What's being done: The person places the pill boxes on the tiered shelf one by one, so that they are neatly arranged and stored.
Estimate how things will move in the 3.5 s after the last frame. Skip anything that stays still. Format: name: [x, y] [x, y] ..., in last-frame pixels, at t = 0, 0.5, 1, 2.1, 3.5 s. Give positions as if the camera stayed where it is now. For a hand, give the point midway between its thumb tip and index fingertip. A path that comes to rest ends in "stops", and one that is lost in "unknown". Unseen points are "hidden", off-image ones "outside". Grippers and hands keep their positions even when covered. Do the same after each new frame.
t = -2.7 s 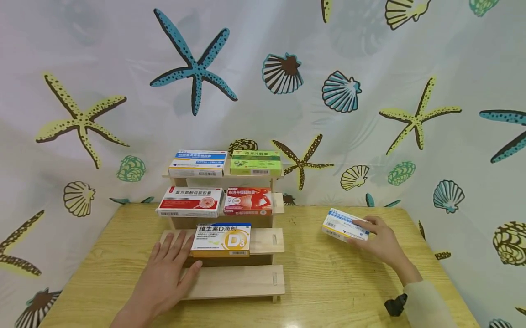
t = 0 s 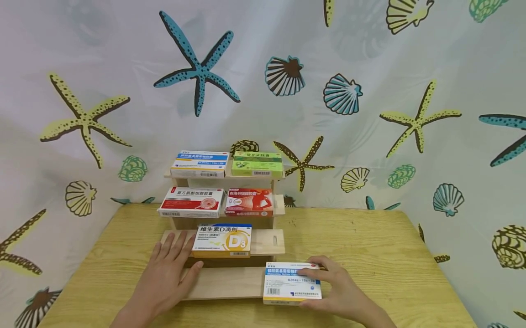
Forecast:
white and blue pill box with yellow stripe: [293, 283] [271, 288] [253, 292] [226, 290] [221, 285]
right hand: [280, 274] [263, 280] [246, 284] [223, 282] [218, 276]

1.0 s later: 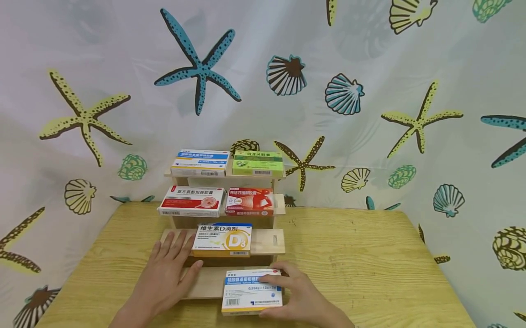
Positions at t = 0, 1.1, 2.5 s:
white and blue pill box with yellow stripe: [252, 292] [225, 289] [221, 284]
right hand: [246, 284] [223, 281] [218, 276]

